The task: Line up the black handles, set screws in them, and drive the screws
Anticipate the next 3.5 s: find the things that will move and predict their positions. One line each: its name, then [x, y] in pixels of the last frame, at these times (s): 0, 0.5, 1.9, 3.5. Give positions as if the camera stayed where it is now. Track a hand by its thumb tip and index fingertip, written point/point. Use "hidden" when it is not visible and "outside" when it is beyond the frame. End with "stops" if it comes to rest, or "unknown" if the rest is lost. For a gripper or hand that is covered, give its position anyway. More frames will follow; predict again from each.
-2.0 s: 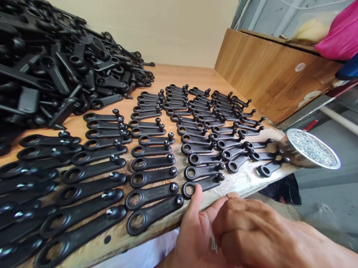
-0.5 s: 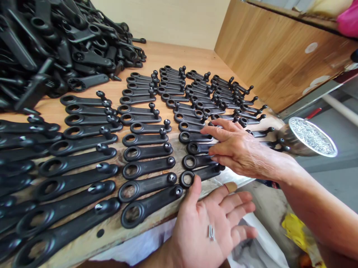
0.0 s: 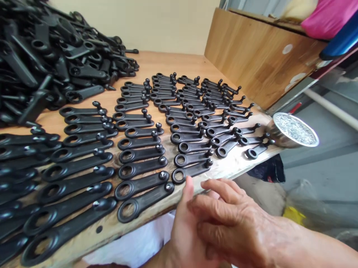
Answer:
left hand: [192, 176]/[231, 189] [214, 172]/[251, 181] [215, 163]/[244, 168] [204, 194]/[213, 182]
right hand: [214, 246]/[213, 246] [239, 227]/[226, 225] [236, 124]/[232, 119] [253, 119]/[254, 127]

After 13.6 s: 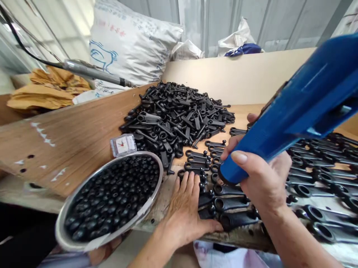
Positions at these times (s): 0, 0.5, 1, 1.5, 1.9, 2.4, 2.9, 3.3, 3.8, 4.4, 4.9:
blue electric screwdriver: [296, 108] [255, 144] [233, 155] [231, 157] [229, 158] [230, 162] [228, 165] [225, 164] [222, 173] [225, 178] [223, 153]
left hand: [222, 228]/[195, 177] [225, 228]/[199, 176] [224, 218]/[201, 176] stops
right hand: [233, 149]/[234, 152] [229, 160]/[235, 145] [223, 167]/[229, 148] [223, 166]/[230, 147] [211, 166]/[227, 140] [212, 175]/[225, 142] [224, 174]/[227, 140] [217, 175]/[220, 141] [216, 184]/[222, 145] [219, 189]/[224, 140] [205, 163]/[213, 136]

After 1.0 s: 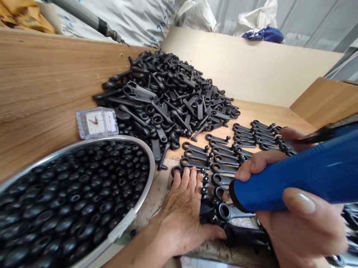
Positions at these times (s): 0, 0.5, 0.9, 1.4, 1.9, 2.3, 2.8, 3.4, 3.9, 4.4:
blue electric screwdriver: [308, 173] [299, 175] [293, 174] [298, 183] [304, 192] [298, 191] [285, 204] [308, 224] [288, 165] [279, 168]
right hand: [293, 194]/[278, 154] [291, 193]/[283, 153] [257, 185]/[272, 141] [255, 199]/[274, 144] unknown

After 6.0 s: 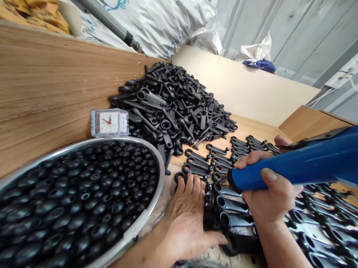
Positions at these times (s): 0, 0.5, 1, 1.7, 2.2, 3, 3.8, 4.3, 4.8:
blue electric screwdriver: [302, 165] [293, 163] [285, 168] [293, 156] [285, 151] [279, 151] [279, 150] [294, 149] outside
bunch of black plastic handles: [209, 214] [209, 214] [209, 214] [209, 214] [209, 214] [209, 214] [209, 214] [209, 214] [200, 215]
left hand: [231, 242]/[203, 185] [233, 244]/[204, 185] [231, 241]/[205, 184] [231, 243]/[208, 185] [229, 240]/[208, 184] [231, 242]/[206, 184] [220, 229]/[206, 187] [231, 244]/[206, 186] [214, 235]/[200, 186]
right hand: [264, 171]/[276, 145] [253, 169]/[267, 146] [239, 176]/[259, 149] [257, 160]/[273, 138] [247, 157]/[267, 136] [250, 153]/[272, 136] [238, 156]/[263, 136] [235, 162]/[260, 137] outside

